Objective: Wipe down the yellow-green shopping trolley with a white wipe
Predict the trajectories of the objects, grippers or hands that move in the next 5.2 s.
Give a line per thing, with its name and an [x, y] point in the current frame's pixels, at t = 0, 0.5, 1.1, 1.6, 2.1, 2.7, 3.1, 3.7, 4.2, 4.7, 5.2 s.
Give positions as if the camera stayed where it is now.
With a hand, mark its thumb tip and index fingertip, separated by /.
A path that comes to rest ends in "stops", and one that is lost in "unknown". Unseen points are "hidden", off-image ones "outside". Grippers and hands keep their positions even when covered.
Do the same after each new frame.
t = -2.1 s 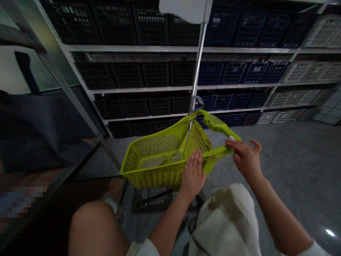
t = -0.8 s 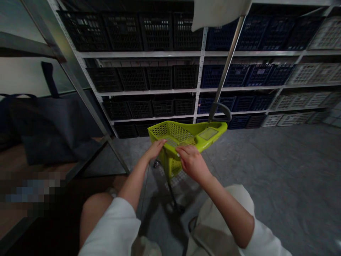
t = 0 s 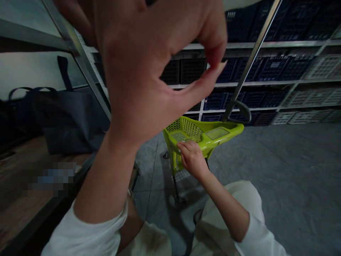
white wipe: hidden [205, 142] [196, 147] [193, 151] [202, 144] [193, 158] [193, 159] [208, 141] [195, 149] [193, 151] [208, 142]
left hand: [145, 77]/[158, 78] [183, 163]/[188, 141] [185, 156]/[190, 143] [186, 157]/[191, 146] [187, 159]/[192, 146] [189, 160]/[191, 146] stops
right hand: [182, 152]/[175, 145] [211, 149]/[201, 137] [205, 154]/[197, 140] [200, 157]/[192, 144] [208, 153]/[200, 141] [201, 157]/[193, 144] [201, 158]/[193, 145] [212, 152]/[207, 137] [204, 158]/[199, 143] [201, 160]/[195, 148] [212, 154]/[207, 139]

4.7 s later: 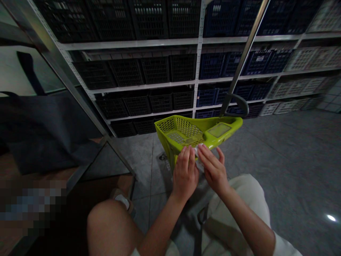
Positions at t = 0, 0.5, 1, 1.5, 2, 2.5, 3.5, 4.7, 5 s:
white wipe: [197, 153] [212, 142] [196, 157] [198, 148] [208, 141] [200, 145] [200, 143] [196, 131] [199, 133]
left hand: [195, 164]/[194, 148] [194, 164]/[195, 148] [194, 164]/[193, 148] [193, 164]/[194, 149] [194, 164]/[195, 148] [196, 164]/[195, 148] [194, 163]/[194, 148] [180, 149]/[181, 134] [183, 152]/[184, 137]
right hand: [205, 162]/[199, 150] [217, 154]/[210, 139] [205, 161]/[196, 145] [210, 158]/[199, 144] [215, 153]/[206, 139] [209, 157]/[200, 141] [210, 155]/[201, 140] [202, 140]/[194, 129] [206, 142]/[197, 130]

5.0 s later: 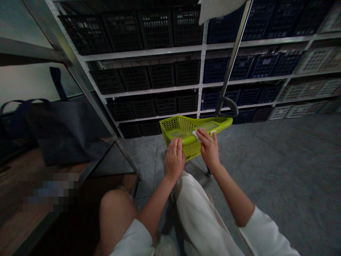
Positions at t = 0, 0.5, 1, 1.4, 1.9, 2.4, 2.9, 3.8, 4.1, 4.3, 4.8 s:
white wipe: [196, 134] [194, 134] [190, 136] [195, 135] [192, 136] [182, 142] [181, 144] [194, 139] [180, 144] [192, 137] [182, 143]
right hand: [203, 143]/[194, 132] [200, 144]/[192, 133] [196, 146]/[189, 134] [202, 144]/[194, 132] [197, 147]/[189, 135] [192, 152]/[184, 139] [192, 153]/[181, 142] [199, 146]/[191, 135] [189, 152]/[180, 141] [197, 147]/[190, 136] [189, 155]/[180, 143]

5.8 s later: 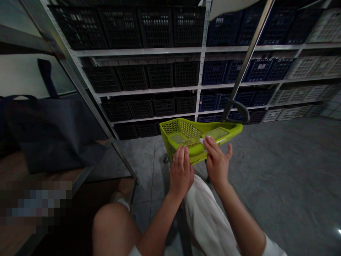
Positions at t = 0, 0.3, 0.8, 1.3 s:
right hand: [207, 154]/[200, 139] [209, 153]/[201, 140] [206, 155]/[199, 141] [214, 154]/[207, 138]

